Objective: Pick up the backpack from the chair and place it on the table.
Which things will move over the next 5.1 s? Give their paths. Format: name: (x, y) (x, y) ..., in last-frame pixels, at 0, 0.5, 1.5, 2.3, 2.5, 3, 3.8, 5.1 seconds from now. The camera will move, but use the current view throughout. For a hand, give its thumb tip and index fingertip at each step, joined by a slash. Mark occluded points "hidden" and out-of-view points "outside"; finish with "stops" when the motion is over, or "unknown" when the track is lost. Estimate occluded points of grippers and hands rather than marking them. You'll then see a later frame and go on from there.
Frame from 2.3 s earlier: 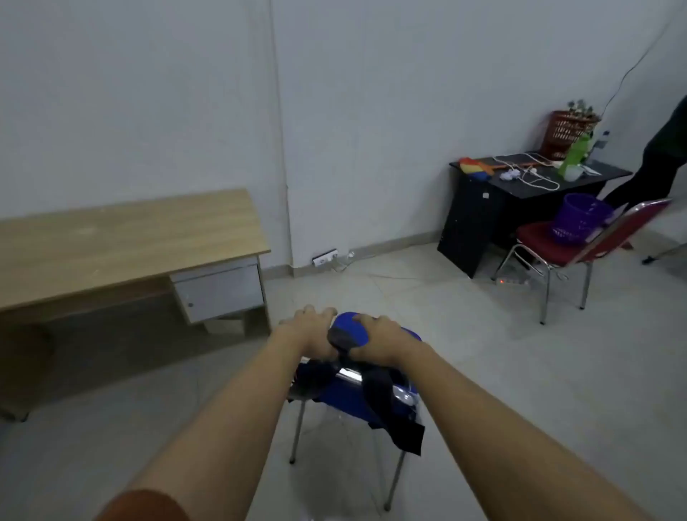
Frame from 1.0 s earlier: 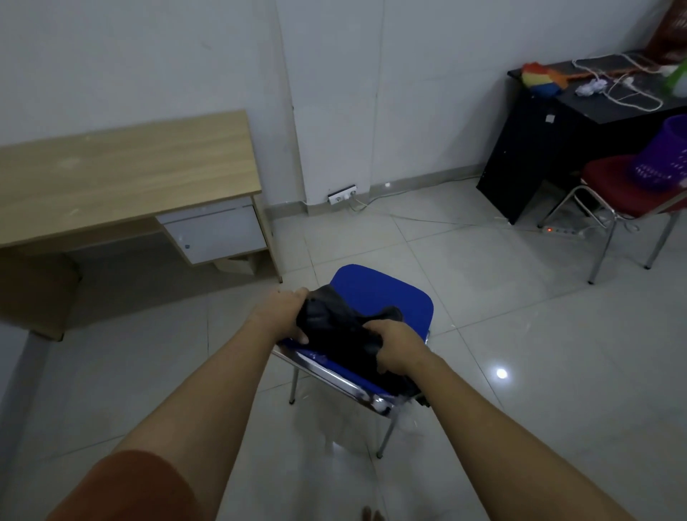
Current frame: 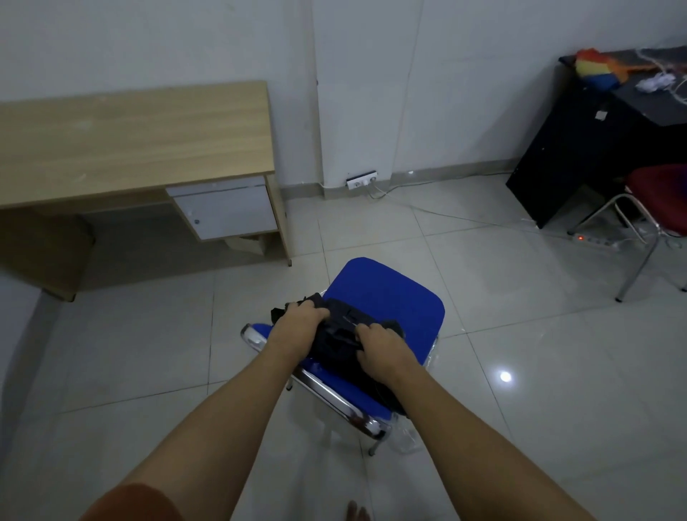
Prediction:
black backpack: (340, 342) (297, 291) (64, 36) outside (111, 11) (125, 31) (143, 37) (147, 45)
left hand: (324, 331)/(327, 322) (246, 211)/(250, 203) outside outside outside outside outside outside
right hand: (358, 346)/(358, 335) (283, 222)/(282, 218) outside outside outside outside outside outside

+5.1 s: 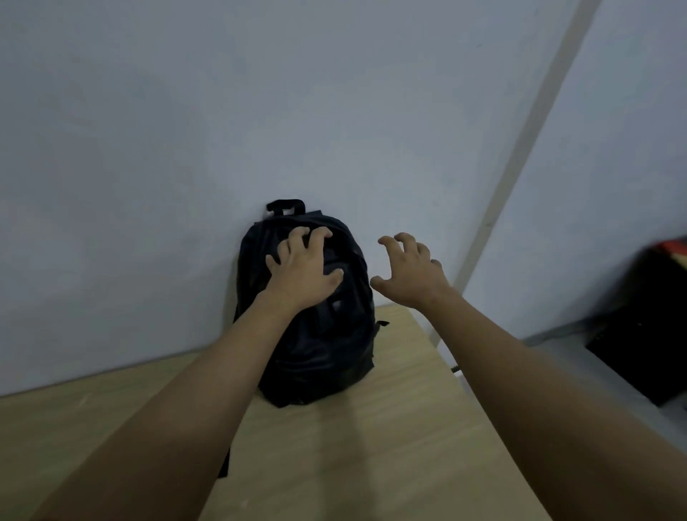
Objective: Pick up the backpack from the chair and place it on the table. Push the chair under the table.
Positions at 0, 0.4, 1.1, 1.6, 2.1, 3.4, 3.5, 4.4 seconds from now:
left hand: (342, 271)/(328, 234) (440, 367)/(422, 302) outside unknown
right hand: (372, 278)/(383, 239) (486, 353)/(483, 300) outside unknown

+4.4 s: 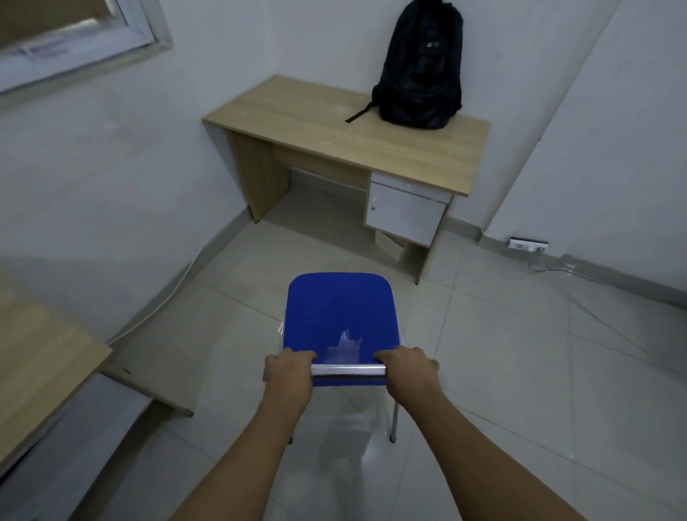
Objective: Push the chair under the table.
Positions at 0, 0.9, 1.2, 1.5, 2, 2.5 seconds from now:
blue chair with chrome frame: (340, 335) (324, 246) (316, 229) (314, 213) (310, 197) (304, 193)
left hand: (304, 366)/(312, 356) (283, 229)/(286, 223) (281, 206)/(284, 202) (278, 181)/(282, 178) (269, 138)/(276, 140) (265, 129)/(273, 130)
right hand: (389, 375)/(377, 361) (340, 234)/(332, 228) (337, 206)/(328, 204) (331, 188)/(321, 184) (313, 150)/(307, 147) (300, 141)/(296, 138)

